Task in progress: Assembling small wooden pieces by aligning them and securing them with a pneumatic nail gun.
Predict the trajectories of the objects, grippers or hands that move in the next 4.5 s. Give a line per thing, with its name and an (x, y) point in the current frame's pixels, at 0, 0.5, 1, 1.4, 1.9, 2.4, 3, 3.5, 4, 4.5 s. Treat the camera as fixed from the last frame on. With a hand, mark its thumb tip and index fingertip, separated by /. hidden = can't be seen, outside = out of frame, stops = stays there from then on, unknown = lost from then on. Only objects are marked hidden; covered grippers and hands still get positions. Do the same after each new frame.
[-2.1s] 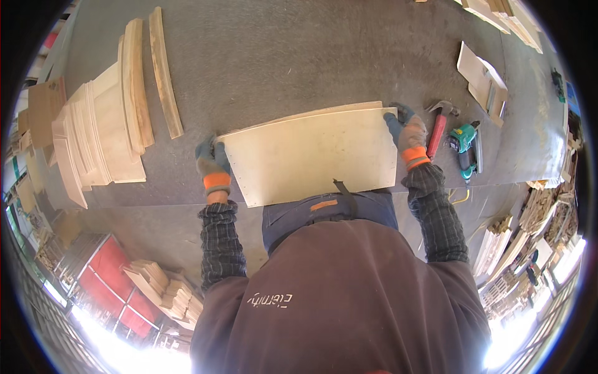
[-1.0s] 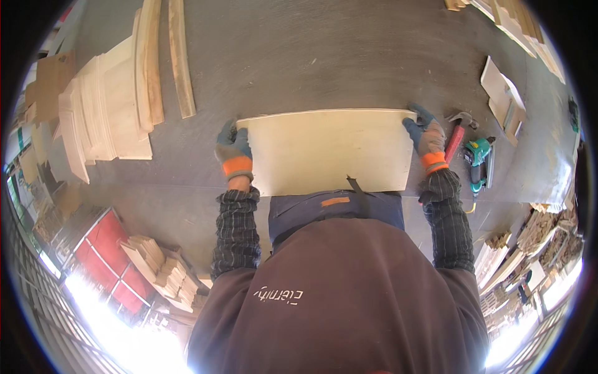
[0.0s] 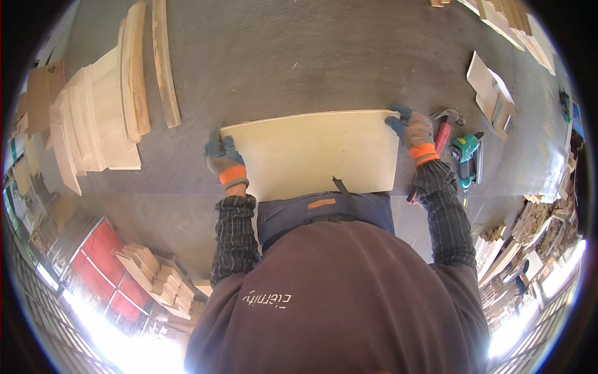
pale plywood panel: (316, 154) (310, 153) (330, 154) (336, 153) (328, 159) (322, 160) (301, 171) (279, 173) (282, 173) (286, 170)
teal pneumatic nail gun: (467, 157) (467, 157) (470, 158) (472, 157) (444, 167) (430, 160) (366, 188) (190, 208) (182, 210) (215, 209)
left hand: (230, 136)/(221, 129) (352, 117)/(351, 109) (349, 112)/(348, 109) (346, 111)/(345, 108) (345, 111)/(345, 108) (348, 111)/(348, 110) (247, 115)/(246, 108) (231, 124)/(227, 120) stops
right hand: (390, 120)/(396, 108) (388, 115)/(394, 106) (460, 161)/(480, 150) (464, 163)/(473, 151) (426, 163)/(422, 156) (421, 154)/(417, 145) (391, 163)/(386, 147) (267, 148)/(273, 140) (262, 145)/(269, 135) (297, 145)/(302, 137)

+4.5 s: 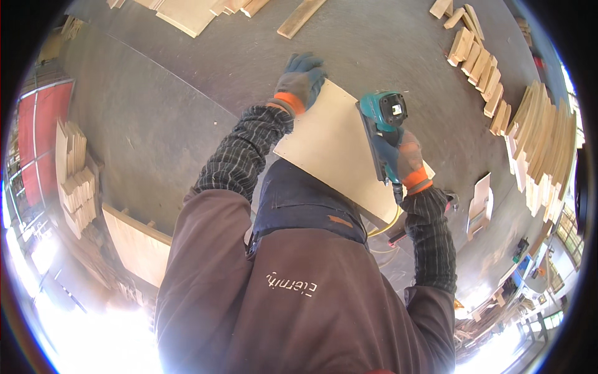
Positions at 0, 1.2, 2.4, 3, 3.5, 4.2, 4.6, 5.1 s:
pale plywood panel: (344, 151) (356, 152) (358, 149) (366, 158) (512, 179) (574, 174) stops
teal pneumatic nail gun: (384, 128) (428, 184) (464, 221) (453, 230) stops
left hand: (324, 79)/(325, 73) (317, 76)/(320, 71) (297, 85)/(296, 73) (292, 105)/(284, 106) (351, 87)/(351, 87) (263, 146)/(254, 141) (220, 61)/(204, 62) (203, 26)/(185, 19)
right hand: (379, 139)/(379, 137) (420, 189)/(418, 188) (455, 223)/(458, 222) (409, 197)/(409, 194) (501, 263)/(504, 243) (524, 214)/(525, 206) (461, 222)/(458, 216) (429, 242)/(426, 241)

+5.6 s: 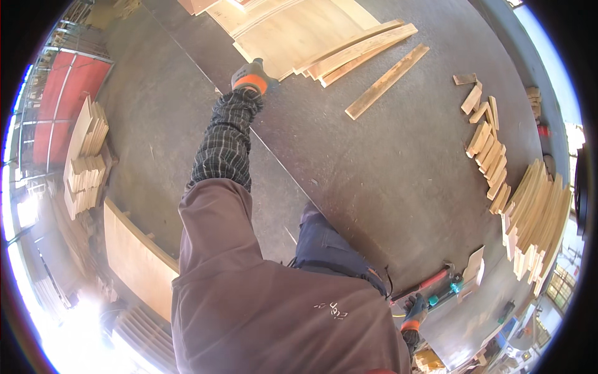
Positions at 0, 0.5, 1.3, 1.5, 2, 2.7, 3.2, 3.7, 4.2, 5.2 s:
pair of overlapping plywood sheets: (294, 36) (302, 33) (421, 164) (417, 201) (412, 200) stops
long wooden strip: (388, 79) (388, 79) (388, 79) (388, 79) (388, 79) (404, 235) (396, 244) (402, 247) (411, 257) (390, 237)
left hand: (273, 77)/(259, 62) (263, 42)/(261, 40) (357, 163)/(359, 158) (375, 188)/(373, 186) (361, 112)/(350, 96) (353, 201)/(367, 194) (352, 200)/(368, 199) (342, 188)/(358, 186) (346, 190)/(362, 189) (355, 175)/(364, 158)
right hand: (423, 295)/(420, 293) (418, 296)/(415, 294) (426, 276)/(425, 271) (428, 266)/(427, 263) (423, 264)/(424, 261) (414, 275)/(425, 273) (403, 272)/(413, 267) (414, 280)/(421, 275) (426, 295)/(436, 289) (418, 263)/(425, 259)

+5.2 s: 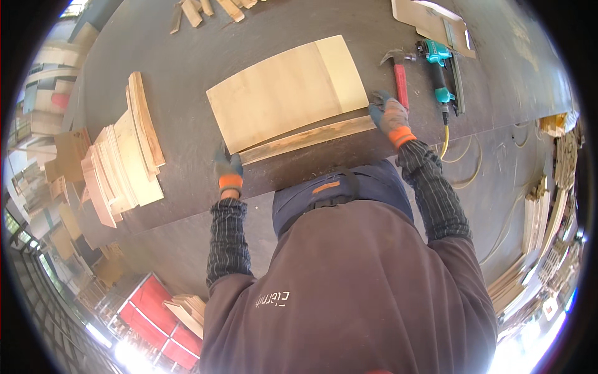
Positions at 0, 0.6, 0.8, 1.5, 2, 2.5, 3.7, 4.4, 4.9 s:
teal pneumatic nail gun: (441, 73) (441, 73) (441, 73) (441, 73) (441, 73) (441, 73) (451, 70) (405, 108) (420, 113)
pair of overlapping plywood sheets: (289, 92) (298, 112) (300, 111) (289, 83) (300, 77) stops
left hand: (236, 155)/(226, 142) (248, 168)/(236, 156) (249, 169)/(240, 155) (242, 141)/(238, 131) (242, 138)/(237, 131) (342, 104)/(336, 91) (366, 101)/(364, 91) (360, 101)/(359, 92) (361, 102)/(357, 91)
right hand: (373, 104)/(377, 91) (384, 125)/(386, 111) (385, 131)/(382, 113) (379, 87)/(379, 85) (378, 87)/(386, 96) (377, 89)/(384, 94) (448, 87)/(457, 82) (407, 126)/(401, 118) (422, 133)/(414, 119)

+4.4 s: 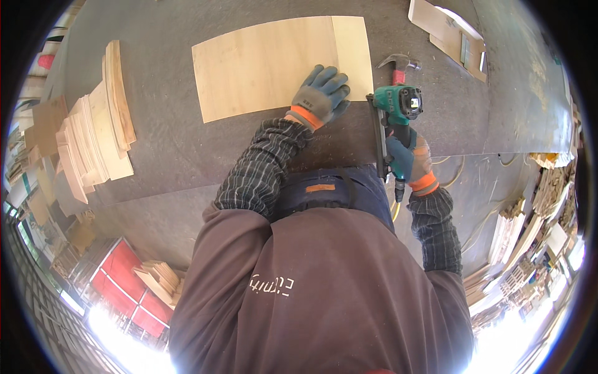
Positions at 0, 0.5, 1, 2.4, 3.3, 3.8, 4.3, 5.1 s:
teal pneumatic nail gun: (395, 120) (405, 134) (388, 153) (210, 131) (270, 118) (428, 102) (432, 104) (432, 104)
red-handled claw hammer: (398, 77) (398, 77) (398, 77) (398, 77) (398, 77) (398, 77) (400, 96) (338, 149)
left hand: (347, 101)/(347, 91) (348, 101)/(347, 89) (238, 112)/(228, 94) (222, 119)/(218, 106) (221, 122)/(216, 108) (281, 107)/(278, 76) (285, 107)/(287, 76) (286, 104)/(287, 76)
right hand: (393, 140)/(388, 128) (407, 153)/(402, 135) (396, 164)/(394, 144) (235, 138)/(239, 132) (290, 141)/(293, 125) (429, 117)/(435, 100) (394, 113)/(408, 104) (356, 157)/(364, 148)

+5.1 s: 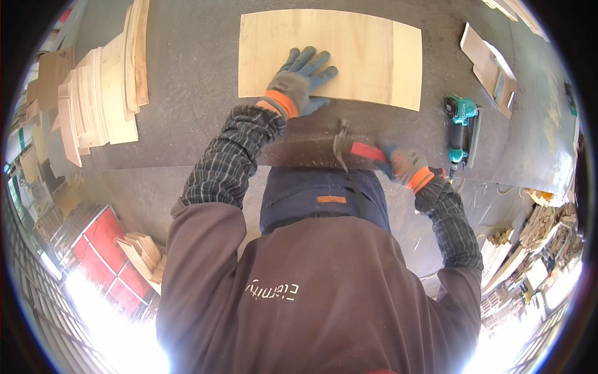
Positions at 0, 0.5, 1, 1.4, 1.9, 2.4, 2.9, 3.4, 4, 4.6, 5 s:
teal pneumatic nail gun: (462, 127) (462, 127) (462, 127) (462, 127) (459, 122) (462, 121) (368, 88) (387, 88) (414, 91) (437, 93) (411, 89)
red-handled claw hammer: (368, 151) (362, 137) (370, 123) (366, 134) (374, 137) stops
pair of overlapping plywood sheets: (331, 57) (327, 49) (327, 43) (324, 39) stops
left hand: (327, 96)/(335, 67) (326, 89)/(332, 63) (328, 84)/(332, 58) (328, 81)/(331, 56) unknown
right hand: (382, 162)/(390, 155) (374, 150)/(386, 145) (381, 140)/(396, 140) (382, 146)/(388, 139) (449, 130)/(467, 121) (454, 132)/(453, 123) (366, 107)/(363, 107) (382, 104)/(380, 103) (408, 102)/(406, 102) (432, 103)/(428, 99) (407, 103)/(399, 93)

